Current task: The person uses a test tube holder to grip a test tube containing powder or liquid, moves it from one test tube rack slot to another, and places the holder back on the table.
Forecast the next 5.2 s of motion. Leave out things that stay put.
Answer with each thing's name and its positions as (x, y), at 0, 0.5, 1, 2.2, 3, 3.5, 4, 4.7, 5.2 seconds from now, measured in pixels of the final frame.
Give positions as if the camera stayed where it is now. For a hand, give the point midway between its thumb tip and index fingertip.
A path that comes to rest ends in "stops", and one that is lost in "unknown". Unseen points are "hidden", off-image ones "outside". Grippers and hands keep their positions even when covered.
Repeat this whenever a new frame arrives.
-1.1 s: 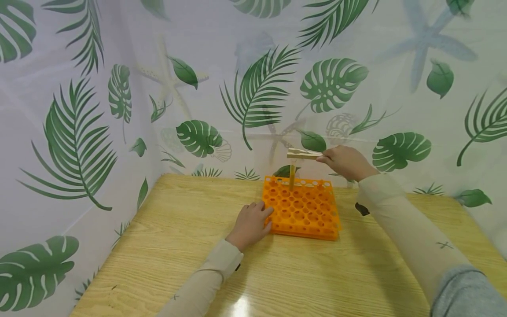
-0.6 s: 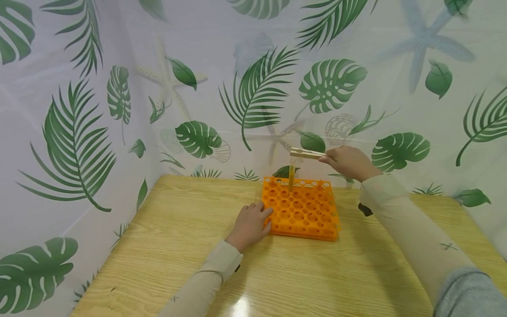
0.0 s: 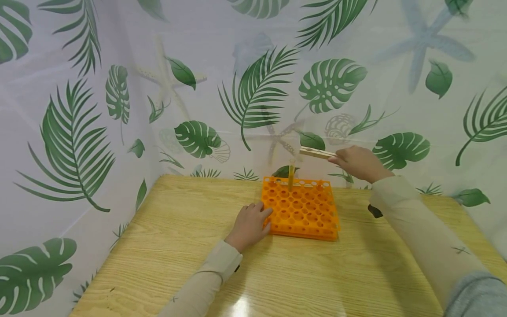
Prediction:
wooden test tube holder: (320, 154) (327, 154) (332, 155) (357, 168) (372, 178) (377, 186) (382, 198) (383, 220) (383, 229)
right hand: (336, 164) (343, 164) (349, 166) (369, 174) (381, 184) (385, 193) (389, 206) (388, 224) (388, 231)

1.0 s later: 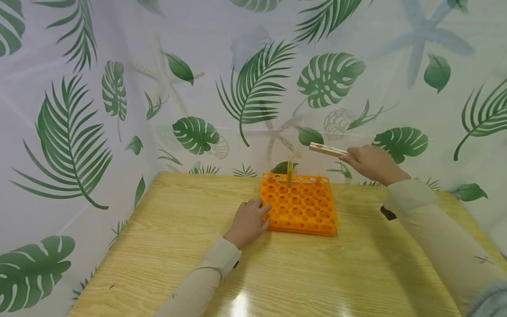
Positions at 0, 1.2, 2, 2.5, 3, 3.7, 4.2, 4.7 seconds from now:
wooden test tube holder: (330, 151) (356, 163) (371, 173) (376, 181) (381, 193) (381, 215) (381, 223) (381, 227)
right hand: (347, 161) (367, 169) (380, 178) (383, 187) (387, 200) (386, 218) (386, 226) (385, 230)

